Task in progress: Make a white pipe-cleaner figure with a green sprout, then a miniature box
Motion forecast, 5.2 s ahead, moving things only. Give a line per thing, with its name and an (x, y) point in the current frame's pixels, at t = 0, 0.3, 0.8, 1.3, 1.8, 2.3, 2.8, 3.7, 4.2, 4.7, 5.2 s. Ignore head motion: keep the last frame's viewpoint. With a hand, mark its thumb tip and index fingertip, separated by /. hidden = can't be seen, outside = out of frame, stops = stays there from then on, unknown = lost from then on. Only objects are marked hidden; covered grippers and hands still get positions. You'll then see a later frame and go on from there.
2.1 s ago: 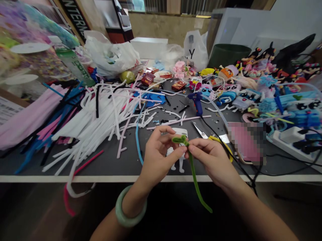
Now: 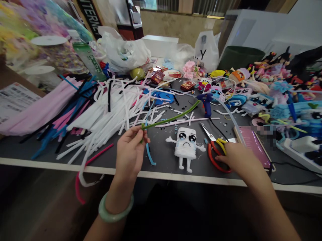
green pipe-cleaner sprout: (142, 131) (148, 130) (149, 130) (148, 128) (154, 131) (158, 132) (155, 132) (158, 132) (151, 133) (170, 136) (174, 134)
red and yellow scissors: (214, 143) (213, 142) (214, 142) (208, 135) (192, 148) (191, 147) (185, 148) (189, 146) (205, 138) (205, 130) (200, 135)
left hand: (145, 130)/(142, 128) (150, 130)/(145, 127) (152, 131)/(147, 128) (150, 129)/(147, 129) (160, 130)/(157, 131) (164, 132)/(162, 134) (160, 133)/(158, 134) (160, 132)/(158, 132) (159, 133)/(157, 130) (177, 139)/(173, 131) (173, 132)/(177, 129)
right hand: (219, 155)/(225, 157) (220, 152)/(227, 157) (222, 154)/(226, 150) (207, 147)/(214, 138) (192, 167)/(194, 148) (189, 164)/(193, 154) (182, 162)/(198, 161) (186, 161)/(191, 146) (201, 150)/(207, 139) (202, 139)/(204, 132) (201, 142)/(201, 136)

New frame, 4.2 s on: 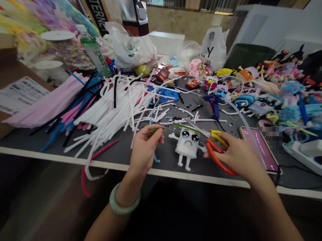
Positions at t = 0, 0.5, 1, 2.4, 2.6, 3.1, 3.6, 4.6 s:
green pipe-cleaner sprout: (157, 131) (175, 134) (179, 133) (200, 122) (202, 123) (205, 120) (204, 122) (199, 110)
red and yellow scissors: (211, 138) (211, 130) (205, 134) (224, 146) stops
left hand: (165, 130)/(163, 128) (183, 138)/(179, 129) (179, 130)/(183, 127) (205, 119)/(201, 117) (207, 119)/(203, 119) (206, 128)/(203, 130) (204, 130)/(201, 133) (200, 118)/(194, 121)
right hand: (206, 149)/(212, 139) (207, 139)/(209, 131) (205, 142)/(206, 136) (203, 122)/(200, 122) (205, 121)/(203, 123) (207, 119)/(205, 125) (205, 122)/(205, 128) (201, 126)/(200, 125)

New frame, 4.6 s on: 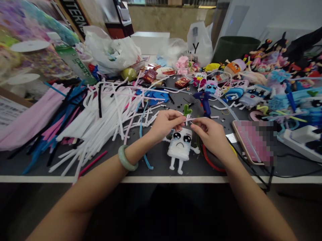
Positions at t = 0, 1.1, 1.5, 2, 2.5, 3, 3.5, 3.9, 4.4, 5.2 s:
green pipe-cleaner sprout: (187, 110) (200, 121) (203, 123) (204, 123) (209, 128) (205, 127) (205, 122) (215, 111) (185, 148) (185, 148)
white pipe-cleaner figure: (180, 145) (184, 142) (190, 140) (192, 140) (194, 140) (192, 142) (190, 136) (189, 134) (175, 123) (179, 129)
left hand: (189, 119)/(184, 122) (190, 148)/(187, 124) (195, 154)/(194, 126) (196, 154)/(196, 126) (197, 152)/(196, 130) (197, 151)/(196, 132) (194, 147)/(192, 123) (190, 145)/(190, 120) (180, 133)/(173, 107) (178, 137)/(177, 114)
right hand: (191, 126)/(191, 125) (198, 121)/(194, 123) (199, 126)/(198, 130) (199, 126)/(198, 131) (200, 132)/(202, 138) (198, 135)/(200, 140) (199, 126)/(197, 133) (206, 115)/(208, 125) (190, 131)/(198, 136) (201, 103)/(203, 104)

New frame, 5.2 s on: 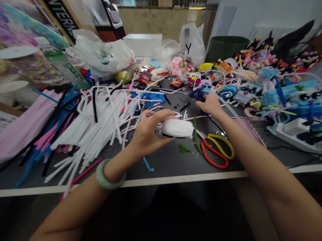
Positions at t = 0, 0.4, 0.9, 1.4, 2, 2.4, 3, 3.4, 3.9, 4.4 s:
white pipe-cleaner figure: (177, 129) (174, 124) (172, 123) (172, 123) (171, 123) (171, 124) (172, 123) (172, 122) (172, 122) (169, 120)
blue hot glue gun: (199, 95) (217, 79) (218, 113) (216, 117) (217, 118) (215, 117) (214, 118) (216, 119) (218, 121) (236, 109)
left hand: (177, 137)/(174, 114) (173, 131)/(169, 111) (172, 130)/(168, 109) (172, 130)/(168, 110) (172, 129)/(168, 109) (172, 130)/(168, 110) (172, 129)/(167, 109) (172, 129)/(167, 109) (171, 129)/(167, 109) (172, 132)/(164, 106)
right hand: (197, 102)/(199, 103) (209, 95)/(211, 98) (220, 131)/(217, 139) (217, 134)/(222, 147) (220, 135)/(222, 149) (217, 134)/(217, 144) (217, 136)/(213, 142) (217, 135)/(217, 146) (217, 137)/(210, 138) (229, 125)/(220, 125)

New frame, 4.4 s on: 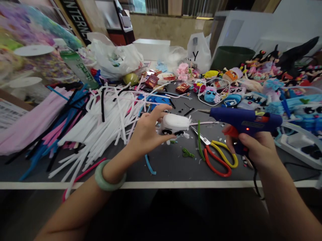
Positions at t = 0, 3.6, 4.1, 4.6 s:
white pipe-cleaner figure: (176, 125) (167, 140) (167, 140) (173, 138)
blue hot glue gun: (246, 121) hidden hidden (218, 124)
left hand: (177, 137)/(171, 111) (295, 156)/(284, 167) unknown

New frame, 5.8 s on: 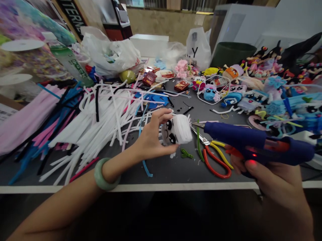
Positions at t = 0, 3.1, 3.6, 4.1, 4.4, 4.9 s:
white pipe-cleaner figure: (178, 130) (176, 135) (176, 135) (175, 131) (171, 124) (171, 123)
blue hot glue gun: hidden hidden hidden hidden (223, 104) (202, 99)
left hand: (176, 144)/(172, 113) (174, 150)/(168, 118) (173, 150)/(168, 117) (173, 146)/(165, 115) (172, 139)/(159, 112) (173, 139)/(158, 114)

